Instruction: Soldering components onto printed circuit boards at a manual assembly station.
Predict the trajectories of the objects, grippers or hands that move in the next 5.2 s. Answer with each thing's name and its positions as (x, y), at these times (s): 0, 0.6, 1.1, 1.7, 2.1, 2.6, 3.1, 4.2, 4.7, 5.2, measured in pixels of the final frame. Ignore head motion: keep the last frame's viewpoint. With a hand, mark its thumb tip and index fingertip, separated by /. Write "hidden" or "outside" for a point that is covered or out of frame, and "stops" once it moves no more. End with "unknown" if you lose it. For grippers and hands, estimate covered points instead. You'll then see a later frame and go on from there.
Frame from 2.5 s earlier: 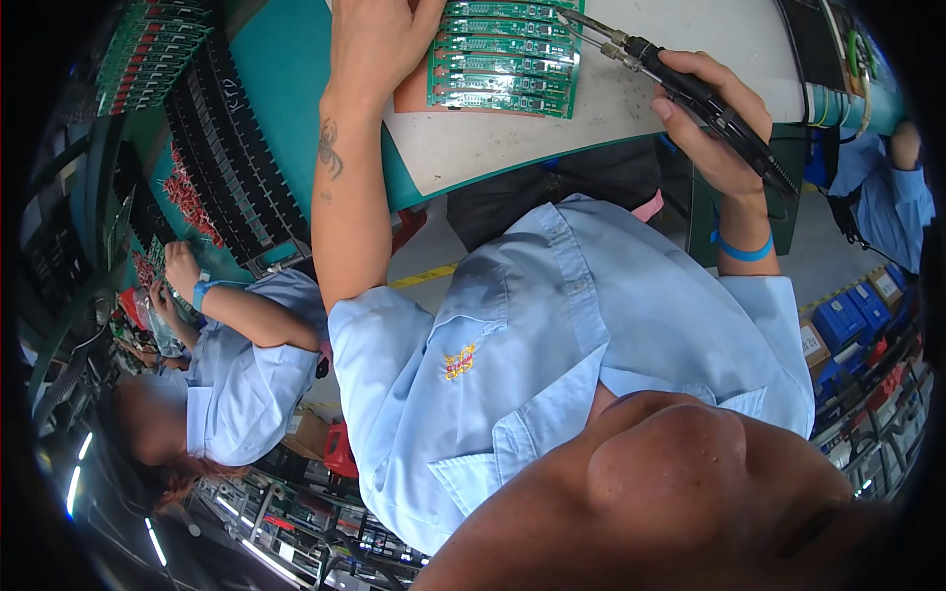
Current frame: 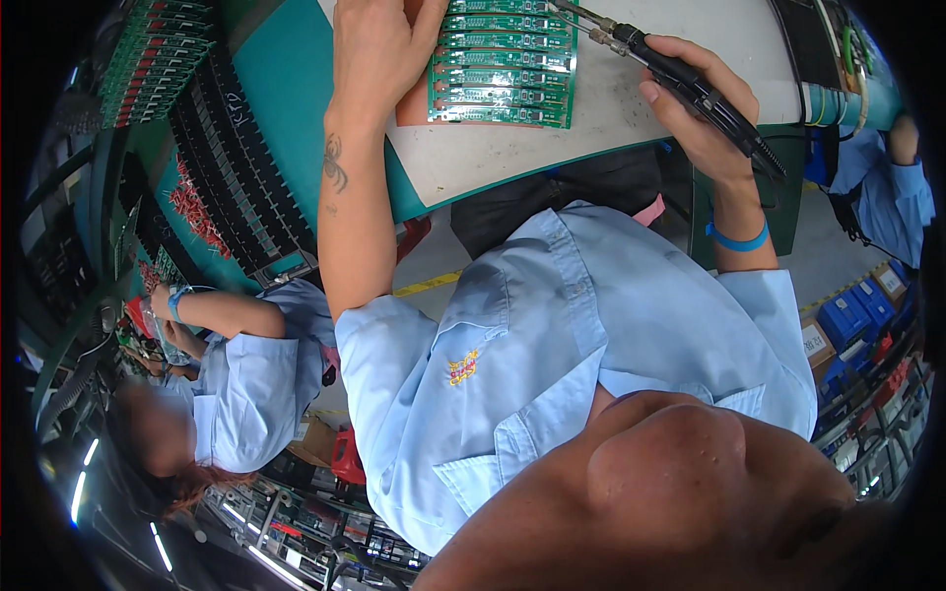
black soldering iron with solder feeder: (686, 84) (758, 51) (708, 88) (686, 80) (680, 95) (736, 63) (723, 64) hidden hidden (772, 136)
orange fixture plate with metal back: hidden (481, 56) (479, 56) (480, 58) (464, 46) (464, 42) (471, 43) hidden hidden hidden
right hand: (642, 90)/(645, 37) (699, 41)/(729, 3) (669, 93)/(682, 40) (643, 86)/(645, 34) (639, 97)/(640, 50) (681, 58)/(711, 12) (677, 72)/(707, 13) unknown

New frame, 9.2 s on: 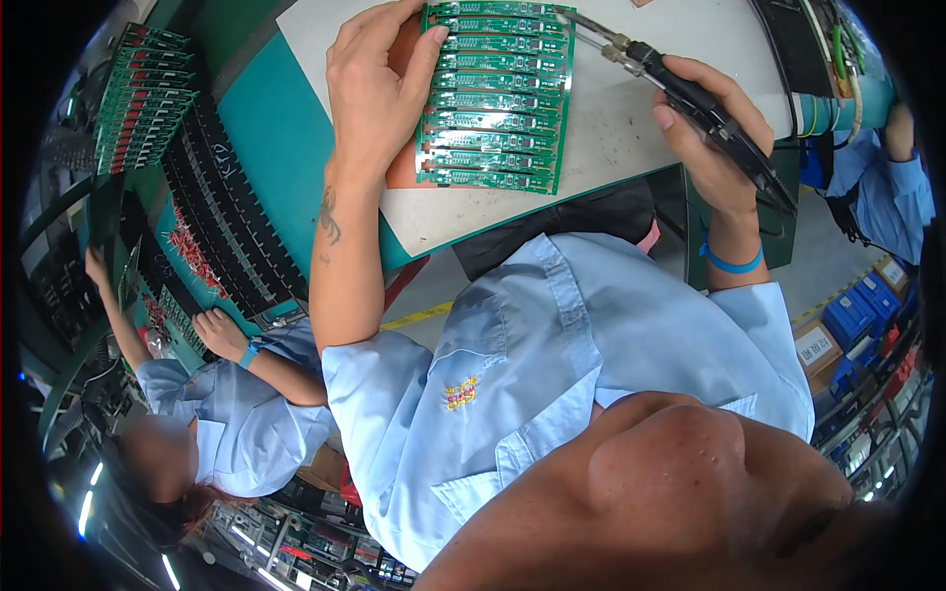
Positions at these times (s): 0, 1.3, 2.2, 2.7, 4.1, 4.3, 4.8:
black soldering iron with solder feeder: (695, 106) (695, 55) outside stops
green circuit board panel: (497, 98) (240, 57) hidden hidden hidden hidden hidden
orange fixture plate with metal back: (471, 102) (448, 95) (448, 95) (451, 88) (532, 34) (517, 50) (567, 42)
green circuit board panel: hidden hidden hidden (149, 91) (441, 67) (450, 87) (503, 91)
left hand: (439, 33)/outside (177, 78)/(189, 78) (145, 80)/(126, 81) (128, 92)/(124, 83) (384, 76)/(386, 57) (413, 85)/(410, 61) (452, 62)/(439, 41)
right hand: (652, 118)/(660, 63) (651, 50)/(676, 10) outside (474, 57)/outside (563, 27)/outside (546, 55)/outside (575, 27)/outside

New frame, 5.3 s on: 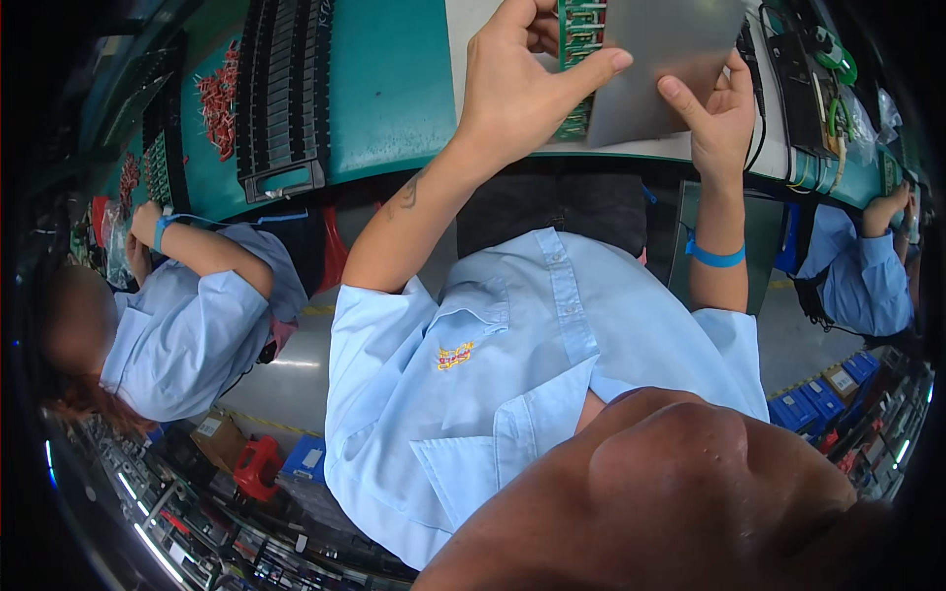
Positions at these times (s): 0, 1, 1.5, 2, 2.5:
orange fixture plate with metal back: (662, 62) (600, 123) (583, 98) (606, 85) (600, 87)
green circuit board panel: (585, 59) (602, 92) (588, 72) (602, 59) (593, 61)
left hand: (600, 49)/(582, 19) (580, 69)/(572, 45) (586, 61)/(585, 24) (598, 52)/(603, 10) (637, 71)/(645, 26)
right hand: (673, 75)/(700, 40) (614, 149)/(624, 127) (572, 156)/(592, 118) (694, 55)/(670, 42) (756, 115)/(763, 93)

